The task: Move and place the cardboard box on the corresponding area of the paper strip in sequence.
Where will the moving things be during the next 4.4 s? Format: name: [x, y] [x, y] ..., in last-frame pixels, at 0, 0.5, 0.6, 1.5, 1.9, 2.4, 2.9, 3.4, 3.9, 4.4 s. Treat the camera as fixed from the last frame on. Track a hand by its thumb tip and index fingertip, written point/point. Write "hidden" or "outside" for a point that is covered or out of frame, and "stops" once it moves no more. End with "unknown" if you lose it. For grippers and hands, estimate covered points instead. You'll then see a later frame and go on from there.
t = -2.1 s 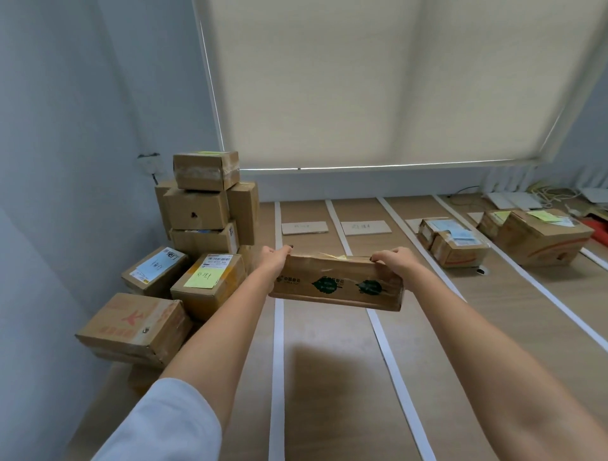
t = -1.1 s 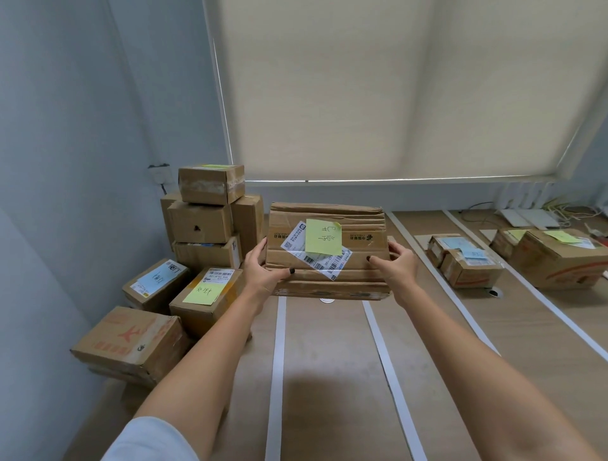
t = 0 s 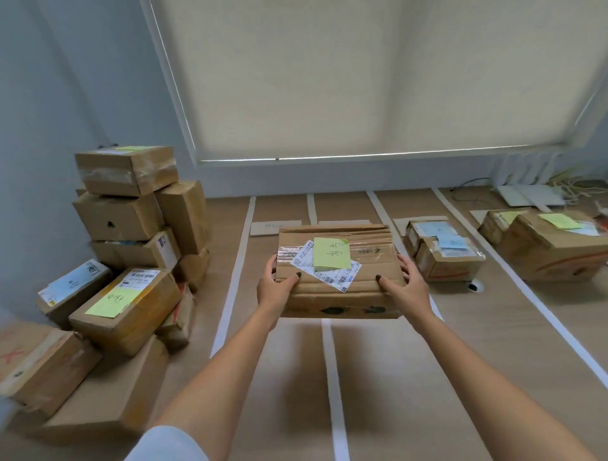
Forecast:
wide worn cardboard box with green leaf print: [337, 271] [475, 270] [497, 277] [548, 314] [545, 319] [555, 313] [578, 304] stops
left hand: [297, 273]/[278, 252] [521, 276]/[487, 254] [551, 279]/[517, 256] outside/[579, 285] outside/[564, 286] outside/[573, 275] [533, 297]/[507, 274] [448, 310]/[426, 280] [311, 316]/[300, 288] [167, 320]/[168, 292]
right hand: [378, 275]/[397, 251] outside outside outside outside outside [605, 297]/[598, 275] [484, 311]/[475, 281] [335, 310]/[334, 282] [188, 330]/[203, 301]

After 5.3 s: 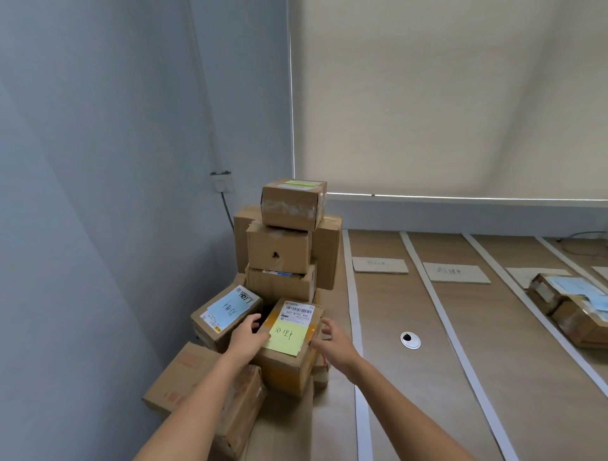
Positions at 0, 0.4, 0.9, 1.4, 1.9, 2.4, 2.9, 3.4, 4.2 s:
small orange-taped box with yellow note: [289, 344] [288, 345] [332, 349] [459, 359] [544, 361] [519, 362] [477, 309] [465, 287] [466, 293]
left hand: [268, 329]/[259, 313] [271, 320]/[271, 314] [314, 334]/[309, 318] [450, 354]/[438, 330] [544, 356]/[520, 335] [518, 357]/[494, 340] [475, 308]/[460, 296] [459, 287]/[447, 279] [529, 297]/[503, 270]
right hand: [303, 337]/[316, 316] [300, 338]/[315, 320] [348, 341]/[353, 320] [485, 364]/[489, 345] [577, 367]/[575, 337] [543, 364]/[545, 340] [495, 313]/[500, 297] [480, 290]/[487, 277] [549, 295]/[545, 274]

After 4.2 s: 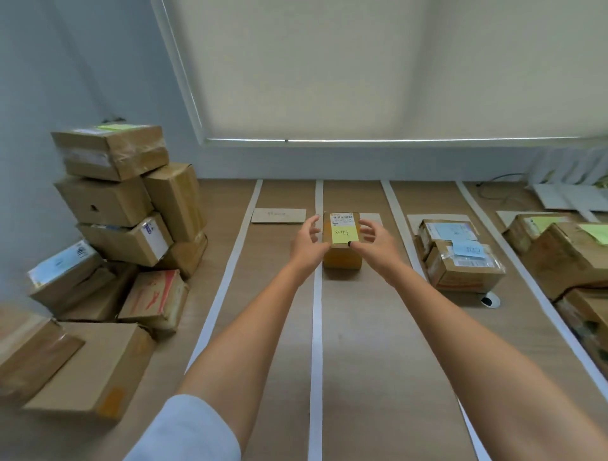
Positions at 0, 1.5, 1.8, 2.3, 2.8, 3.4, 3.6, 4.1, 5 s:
cardboard box with red logo and blue note: hidden [36, 339] [34, 338] [96, 309] [201, 302] [236, 295] [249, 297] [356, 298] [499, 306]
left hand: [331, 244]/[318, 217] outside outside [21, 294]/[36, 304] [128, 276]/[133, 260] [198, 289]/[194, 279] [212, 288]/[213, 278] [323, 289]/[313, 273] [472, 306]/[450, 292]
right hand: [348, 241]/[358, 219] [13, 337]/[61, 316] [29, 328]/[69, 323] [112, 284]/[139, 288] [246, 278]/[246, 283] [272, 293]/[265, 299] [287, 291]/[286, 291] [389, 302]/[394, 286] [526, 317]/[525, 300]

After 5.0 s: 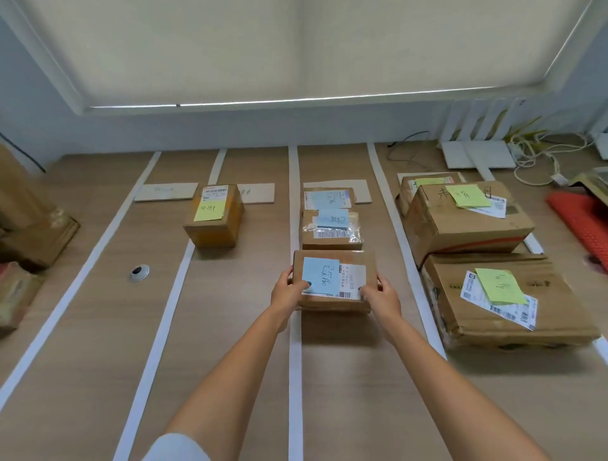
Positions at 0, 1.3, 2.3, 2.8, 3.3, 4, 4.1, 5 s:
left hand: [308, 281]/[296, 267] [183, 263]/[183, 235] outside outside outside outside outside outside
right hand: [361, 289]/[369, 270] [223, 279]/[237, 251] outside outside outside outside outside [8, 293]/[31, 312]

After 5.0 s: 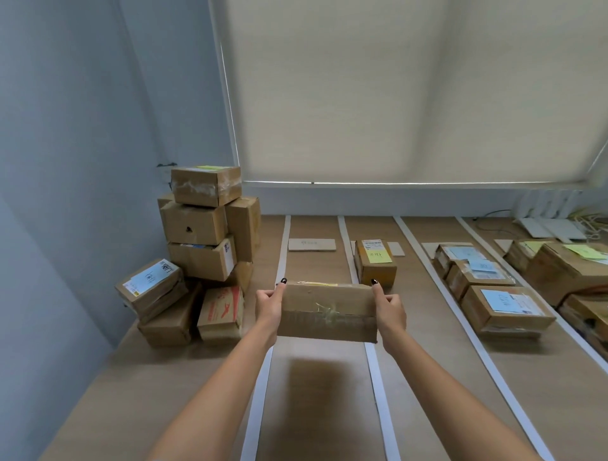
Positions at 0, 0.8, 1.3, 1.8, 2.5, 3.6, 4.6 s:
large plain cardboard box with yellow note: [328, 312] [315, 299] [320, 316] [371, 324] [552, 390] outside outside
left hand: [283, 281]/[278, 295] [293, 319]/[268, 290] [299, 337]/[276, 303] [353, 322]/[342, 313] [567, 393]/[549, 385] outside outside
right hand: [376, 282]/[375, 300] [344, 305]/[354, 285] [352, 329]/[361, 308] [419, 327]/[421, 317] outside outside outside

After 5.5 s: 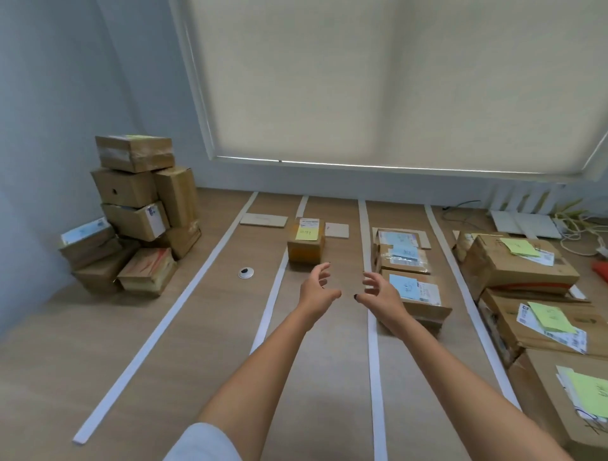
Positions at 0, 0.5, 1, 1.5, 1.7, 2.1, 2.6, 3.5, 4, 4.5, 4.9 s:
small cardboard box with red stripe print: [147, 271] [147, 271] [147, 271] [147, 271] [151, 270] [157, 272] [174, 271] [227, 280] [226, 284] [221, 273] [220, 273]
left hand: [339, 290]/[329, 263] [217, 266]/[218, 242] [136, 258]/[140, 238] [119, 265]/[121, 251] [126, 268]/[126, 255] [134, 269]/[135, 261] [148, 270]/[149, 259] [183, 281]/[195, 260] [196, 281]/[196, 264] [187, 256]/[191, 252] [186, 253]/[189, 251]
right hand: [353, 295]/[361, 272] [221, 268]/[239, 251] [144, 259]/[163, 244] [134, 266]/[153, 255] [134, 265]/[155, 256] [134, 266]/[154, 259] [156, 265]/[173, 257] [228, 270]/[230, 262] [234, 266]/[231, 262] [222, 260]/[228, 257] [218, 259]/[234, 255]

